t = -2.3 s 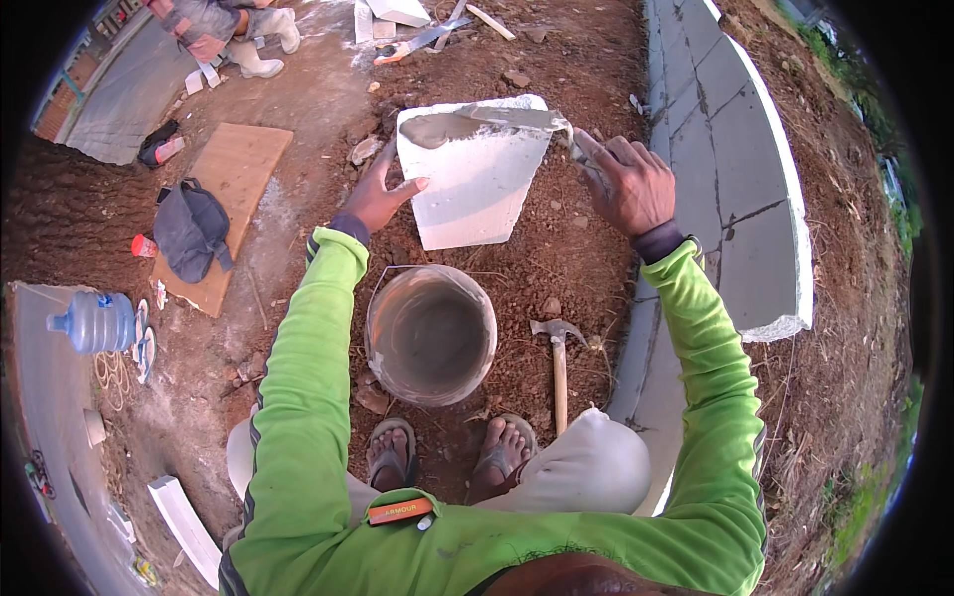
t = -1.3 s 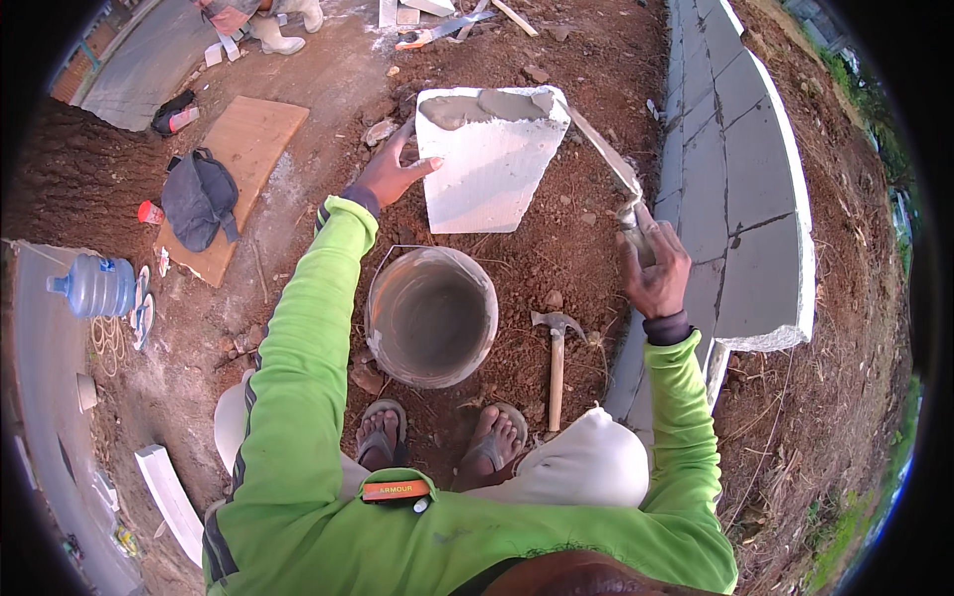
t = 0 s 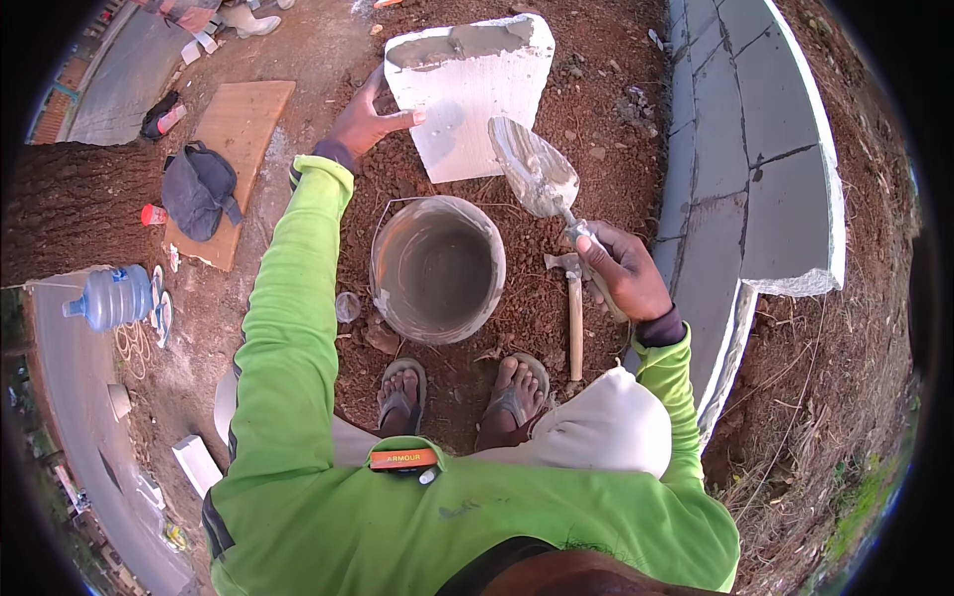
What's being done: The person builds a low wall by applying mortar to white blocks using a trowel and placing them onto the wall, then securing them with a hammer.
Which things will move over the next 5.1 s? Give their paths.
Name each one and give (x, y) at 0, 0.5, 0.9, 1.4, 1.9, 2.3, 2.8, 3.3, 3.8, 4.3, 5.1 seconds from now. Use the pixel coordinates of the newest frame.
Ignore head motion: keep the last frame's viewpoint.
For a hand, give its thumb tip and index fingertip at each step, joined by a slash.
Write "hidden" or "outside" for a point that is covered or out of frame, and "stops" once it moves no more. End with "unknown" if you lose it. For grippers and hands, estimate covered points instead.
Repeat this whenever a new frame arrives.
white concrete block: (470, 95) (475, 181) (475, 181) (475, 181) (475, 181) (475, 181) (475, 181) (475, 181) (475, 181) (475, 181) (466, 95)
masonry trowel: (549, 191) (529, 248) (549, 261) (531, 343) (563, 274) (542, 264) (517, 252) (482, 292) (509, 300) (499, 325) (612, 63)
mortar bucket: (437, 270) (455, 278) (496, 288) (494, 288) (500, 281) (487, 304) (500, 287) (492, 287) (501, 287) (466, 280) (437, 271)
left hand: (419, 119)/(394, 69) (393, 224)/(396, 223) (471, 225)/(462, 238) (466, 217)/(458, 231) (465, 209)/(467, 220) (442, 207)/(452, 215) (457, 213)/(461, 223) (454, 214)/(456, 223) (464, 217)/(460, 235) (408, 214)/(409, 220) (432, 106)/(400, 55)
right hand: (582, 240)/(573, 254) (570, 284)/(573, 260) (585, 288)/(586, 285) (563, 340)/(578, 346) (581, 283)/(598, 288) (508, 271)/(505, 250) (538, 268)/(538, 264) (517, 293)/(524, 297) (539, 319)/(546, 321) (536, 337)/(546, 332) (631, 150)/(643, 130)

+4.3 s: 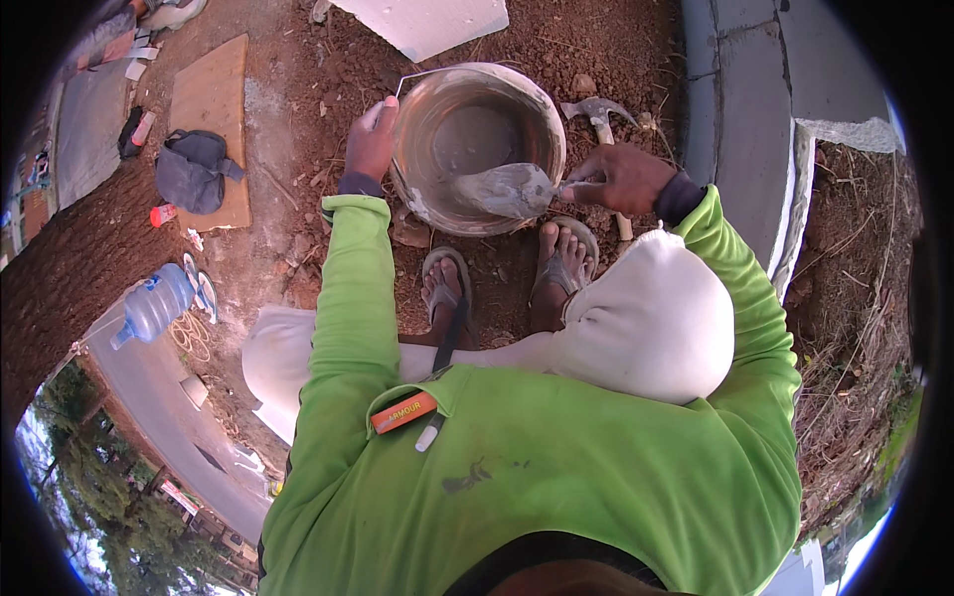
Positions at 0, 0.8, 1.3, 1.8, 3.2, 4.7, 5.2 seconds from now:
white concrete block: (425, 22) outside outside outside outside hidden (890, 401)
masonry trowel: (525, 189) outside outside outside (476, 137) (488, 160) (488, 160)
mortar bucket: (475, 149) (446, 145) stops
left hand: (392, 100)/(399, 107) outside outside outside outside unknown
right hand: (567, 196)/(580, 188) outside outside outside (517, 159)/(521, 141) unknown

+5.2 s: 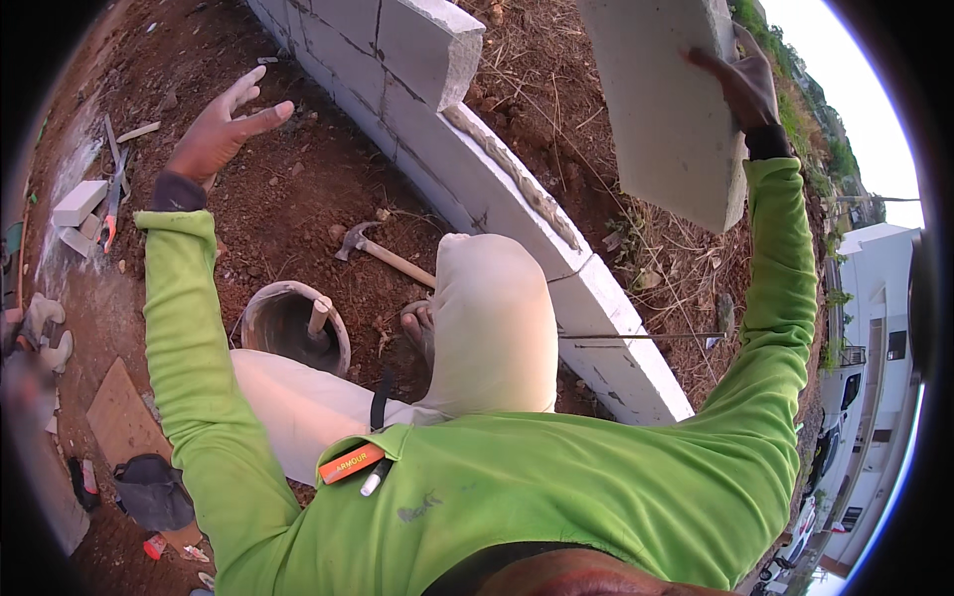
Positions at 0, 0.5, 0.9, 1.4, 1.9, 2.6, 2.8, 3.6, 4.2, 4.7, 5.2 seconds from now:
white concrete block: (668, 104) (560, 158) (544, 145) (537, 147) (530, 144) (546, 171) (541, 173) (534, 166) (538, 170) (533, 148) (528, 138)
left hand: (290, 102)/(263, 71) (217, 228)/(204, 218) (227, 237)/(214, 230) (221, 246)/(211, 241) (221, 250)/(212, 242) (215, 259)/(211, 249) (208, 266)/(204, 256) (213, 262)/(210, 250) (218, 258)/(215, 246) (227, 249)/(223, 236) (232, 257)/(224, 246)
right hand: (692, 57)/(713, 27) (546, 121)/(555, 67) (518, 118)/(527, 58) (509, 117)/(518, 61) (509, 116)/(518, 61) (509, 108)/(524, 55) (502, 107)/(514, 55) (505, 106)/(521, 60) (508, 107)/(524, 59) (514, 107)/(529, 62) (556, 110)/(549, 98)

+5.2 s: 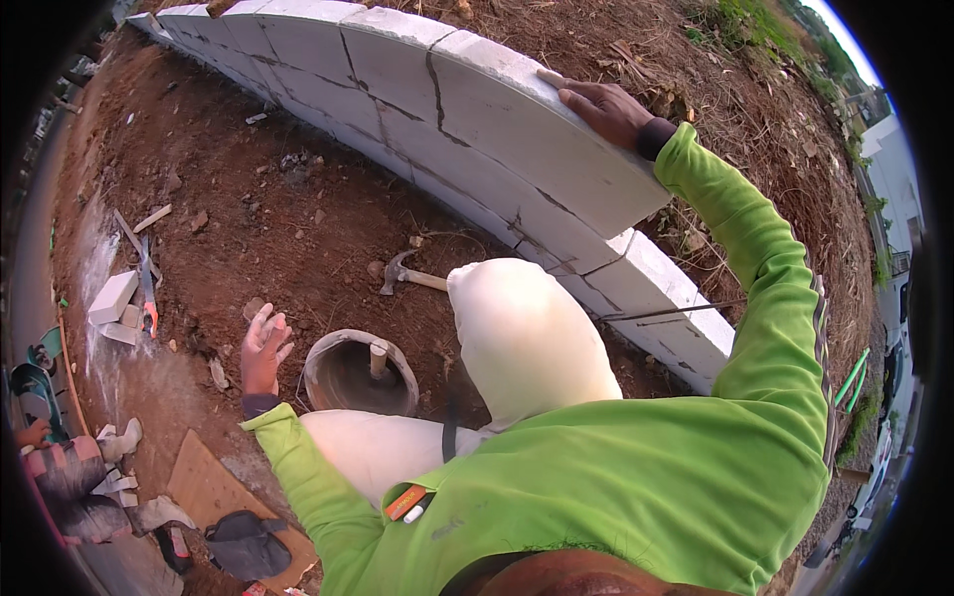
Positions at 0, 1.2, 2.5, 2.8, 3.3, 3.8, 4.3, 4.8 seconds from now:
white concrete block: (544, 131) (547, 134) (563, 145) (563, 145) (573, 146) stops
claw hammer with wooden handle: (414, 277) (414, 277) (410, 282) (439, 265) (649, 289) (655, 274) (669, 275) (665, 271)
left hand: (279, 318)/(269, 307) (276, 309)/(266, 295) (290, 332)/(278, 320) (306, 270)/(295, 252) (558, 140)/(606, 103) (555, 136)/(601, 110) stops
right hand: (564, 96)/(553, 83) (552, 97)/(537, 78) (455, 299)/(454, 288) (472, 291)/(472, 280) (627, 310)/(617, 321) (644, 280)/(627, 294) stops

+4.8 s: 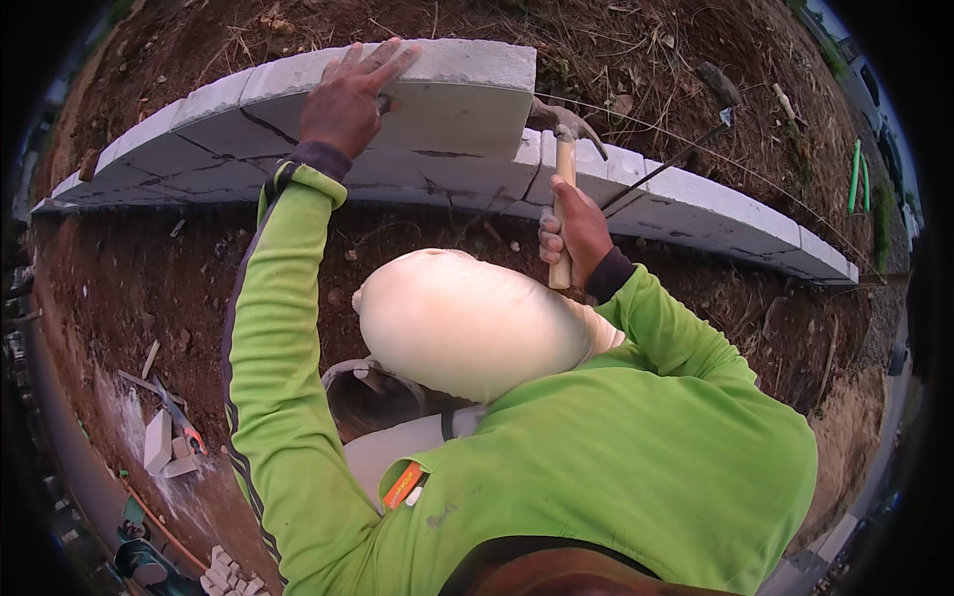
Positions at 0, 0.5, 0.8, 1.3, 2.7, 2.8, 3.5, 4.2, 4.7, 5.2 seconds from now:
mortar bucket: (373, 398) (373, 398) (373, 398) (373, 398) (373, 398) (373, 398) (373, 398) (373, 398) (373, 398) (336, 398)
claw hammer with wooden handle: (565, 167) (556, 174) (552, 166) (506, 133) (476, 59) (493, 49) (413, 192) (394, 338) stops
left hand: (390, 97)/(416, 46) (396, 97)/(420, 48) (397, 94)/(419, 47) (398, 94)/(419, 47) (356, 97)/(363, 49) (358, 98)/(364, 49) (320, 134)/(309, 85) (309, 427)/(291, 426) (337, 436)/(340, 436) (312, 404)/(320, 400)
right hand: (560, 175)/(557, 198) (558, 173)/(556, 195) (566, 170)/(564, 191) (560, 157)/(543, 158) (530, 81)/(540, 75) (536, 80)/(544, 73) (458, 200)/(466, 201) (374, 303)/(386, 295) (365, 380)/(359, 371) (354, 343)/(337, 340)

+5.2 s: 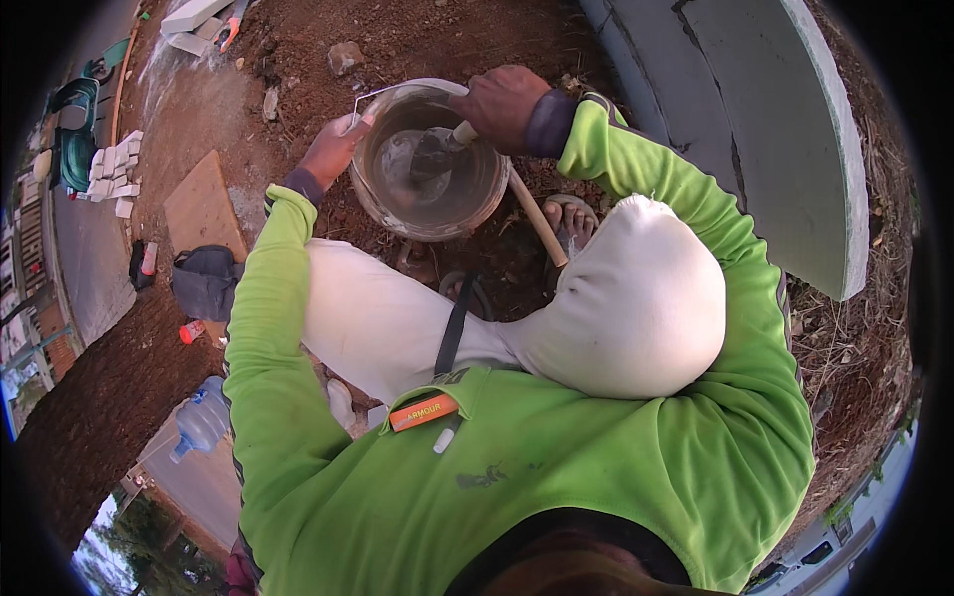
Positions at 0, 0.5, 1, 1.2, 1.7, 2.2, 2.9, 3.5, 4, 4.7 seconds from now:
masonry trowel: (444, 146) (521, 94) (544, 79) (537, 114) (675, 84) (686, 69) outside (710, 236) (708, 194) (752, 307)
mortar bucket: (429, 159) (463, 52) (486, 62) (508, 70) (487, 53) (484, 51) (488, 60) (504, 73) (497, 74) (488, 75)
left hand: (369, 115)/(377, 119) (364, 44)/(377, 48) (355, 34)/(370, 42) (363, 25)/(365, 36) (368, 29)/(382, 34) (371, 29)/(385, 32) (371, 28)/(385, 31) (362, 29)/(369, 38) (364, 21)/(375, 31) (362, 21)/(370, 31)
right hand: (482, 131)/(474, 109) (582, 154)/(582, 127) (577, 158)/(596, 153) (587, 182)/(602, 167) (647, 146)/(665, 138) (651, 103)/(671, 105) (674, 38)/(699, 29) (678, 278)/(704, 268) (668, 225)/(688, 223) (730, 322)/(705, 307)

